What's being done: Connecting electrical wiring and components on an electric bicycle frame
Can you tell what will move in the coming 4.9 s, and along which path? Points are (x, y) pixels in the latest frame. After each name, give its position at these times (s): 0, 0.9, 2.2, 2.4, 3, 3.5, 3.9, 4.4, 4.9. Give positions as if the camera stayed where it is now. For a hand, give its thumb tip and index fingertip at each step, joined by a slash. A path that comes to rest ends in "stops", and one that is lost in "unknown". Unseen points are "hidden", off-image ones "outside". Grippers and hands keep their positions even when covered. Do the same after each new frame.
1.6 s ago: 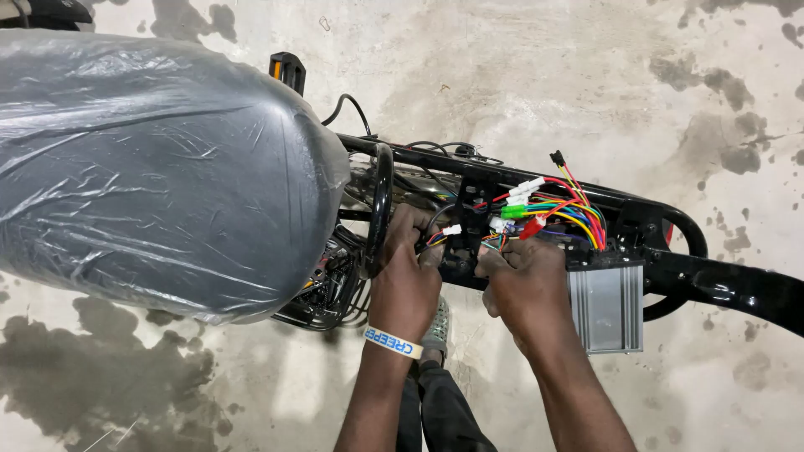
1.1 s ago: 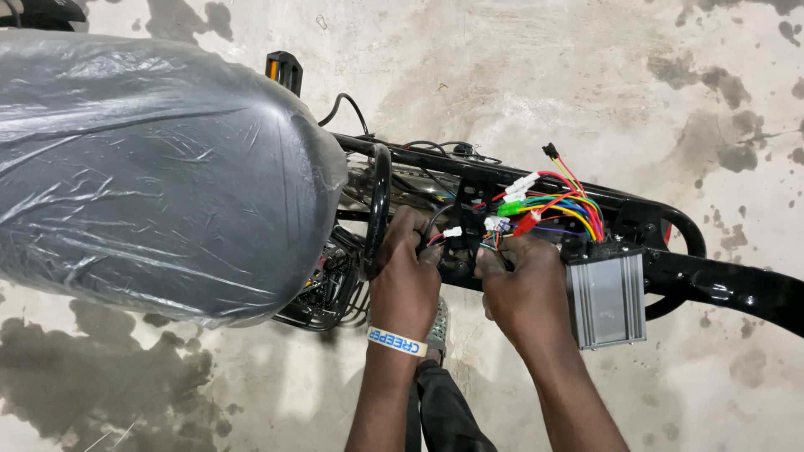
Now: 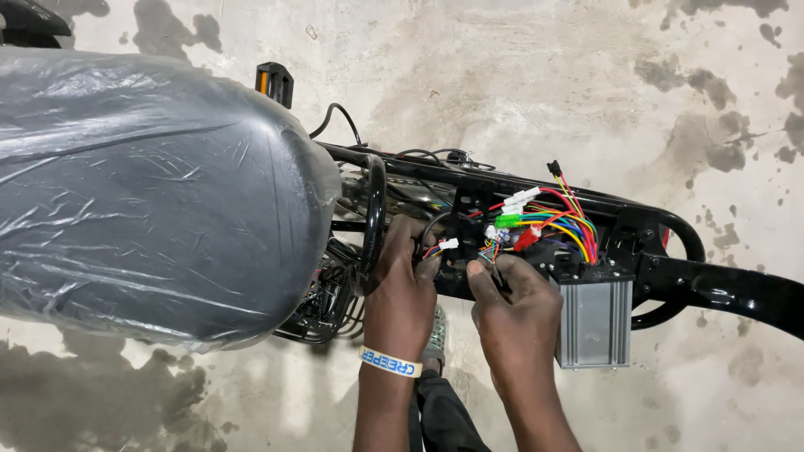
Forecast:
left hand: (433, 265)/(430, 243) (430, 268)/(430, 243) (433, 264)/(424, 240) (429, 268)/(424, 249) (421, 272)/(420, 249) (421, 273)/(418, 244) (420, 275)/(431, 234) (432, 256)/(438, 246) (431, 257)/(434, 250)
right hand: (471, 264)/(479, 284) (469, 257)/(485, 284) (465, 261)/(477, 276) (464, 265)/(471, 271) (460, 258)/(487, 283) (461, 257)/(499, 279) (468, 264)/(490, 297) (490, 293)/(503, 283) (502, 270)/(496, 264)

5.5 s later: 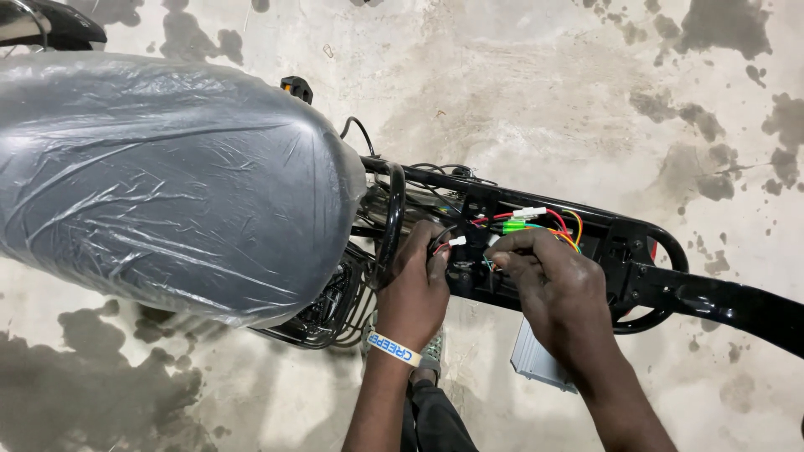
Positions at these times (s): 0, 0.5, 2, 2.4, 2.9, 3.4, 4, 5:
silver controller box with colored wires: (536, 357) (536, 357) (536, 357) (536, 357) (536, 357) (536, 357) (569, 300) (668, 267)
right hand: (496, 252)/(493, 247) (488, 266)/(489, 253) (494, 268)/(485, 256) (495, 269)/(494, 257) (508, 266)/(517, 248) (527, 280)/(527, 267) (532, 241)/(534, 253) (595, 278)/(596, 227)

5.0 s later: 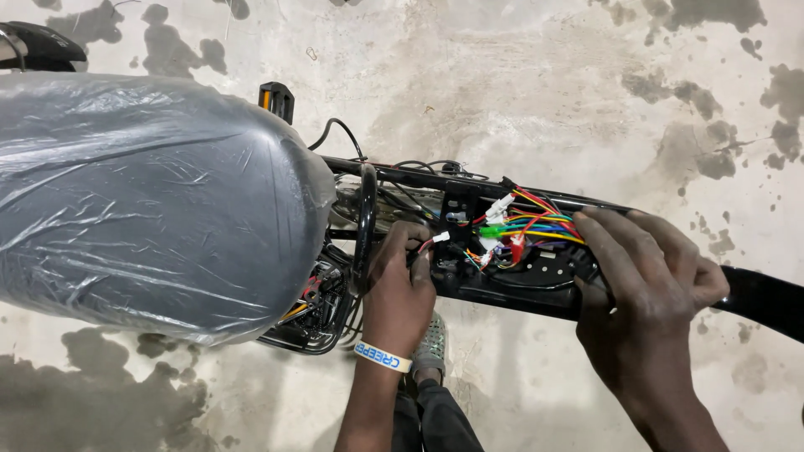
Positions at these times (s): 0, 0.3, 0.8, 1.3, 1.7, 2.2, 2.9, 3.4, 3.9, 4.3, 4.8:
silver controller box with colored wires: (643, 261) (620, 275) stops
right hand: (581, 272)/(577, 219) (559, 268)/(571, 236) (470, 270)/(481, 264) (466, 260)/(460, 250) (474, 262)/(478, 262) (488, 253)/(486, 250) (503, 269)/(501, 263) (478, 259)/(477, 243) (473, 262)/(469, 255) (473, 254)/(469, 251) (478, 264)/(473, 258)

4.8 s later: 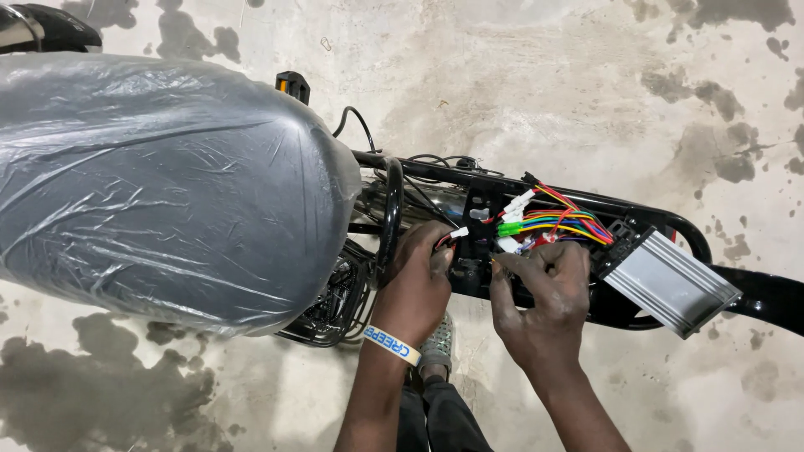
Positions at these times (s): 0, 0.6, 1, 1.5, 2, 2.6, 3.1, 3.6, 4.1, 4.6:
black cable with white connector: (452, 236) (453, 236) (453, 236) (454, 235) (436, 225) (440, 231) (446, 237) stops
left hand: (441, 258)/(455, 236) (447, 252)/(452, 230) (448, 248)/(450, 225) (446, 253)/(450, 234) (435, 232)/(426, 217) (443, 233)/(425, 214) (446, 242)/(443, 225) (446, 247)/(440, 230) (446, 250)/(440, 234) (448, 249)/(436, 223)

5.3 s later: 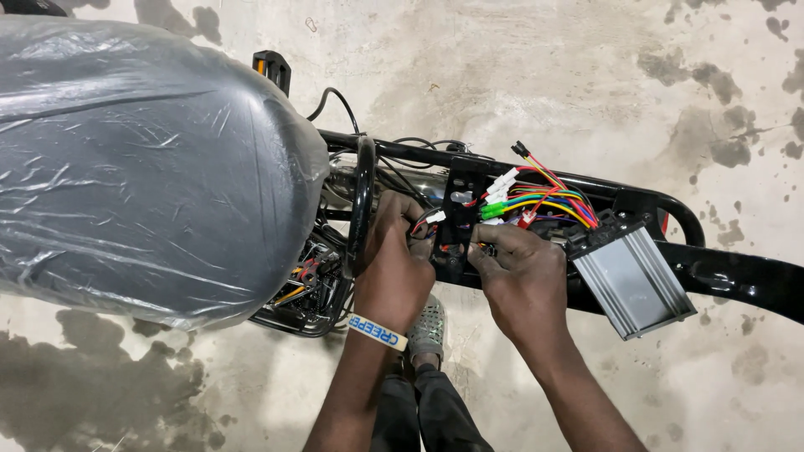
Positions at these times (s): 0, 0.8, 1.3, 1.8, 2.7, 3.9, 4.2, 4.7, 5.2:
left hand: (426, 239)/(419, 215) (424, 238)/(428, 222) (420, 241)/(430, 224) (421, 241)/(427, 227) (421, 242)/(427, 227) (426, 231)/(433, 221) (426, 228)/(432, 216) (430, 238)/(438, 233) (420, 222)/(418, 206)
right hand: (473, 246)/(466, 233) (483, 255)/(488, 246) (483, 246)/(518, 238) (499, 243)/(517, 239) (476, 260)/(497, 245) (488, 234)/(483, 222) (493, 236)/(480, 226) (482, 239)/(475, 237) (480, 243)/(475, 240)

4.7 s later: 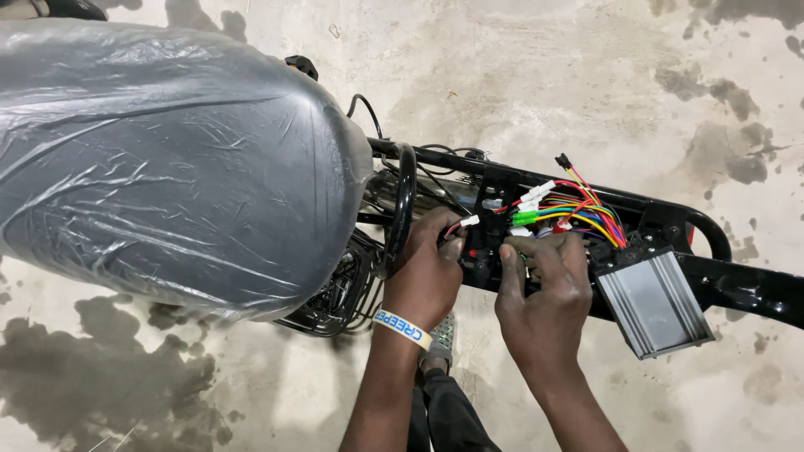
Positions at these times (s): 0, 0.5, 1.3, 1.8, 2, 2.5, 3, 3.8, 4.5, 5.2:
left hand: (460, 243)/(469, 238) (454, 228)/(452, 212) (454, 223)/(457, 212) (456, 248)/(462, 233) (455, 234)/(453, 212) (452, 248)/(462, 228) (451, 243)/(459, 226) stops

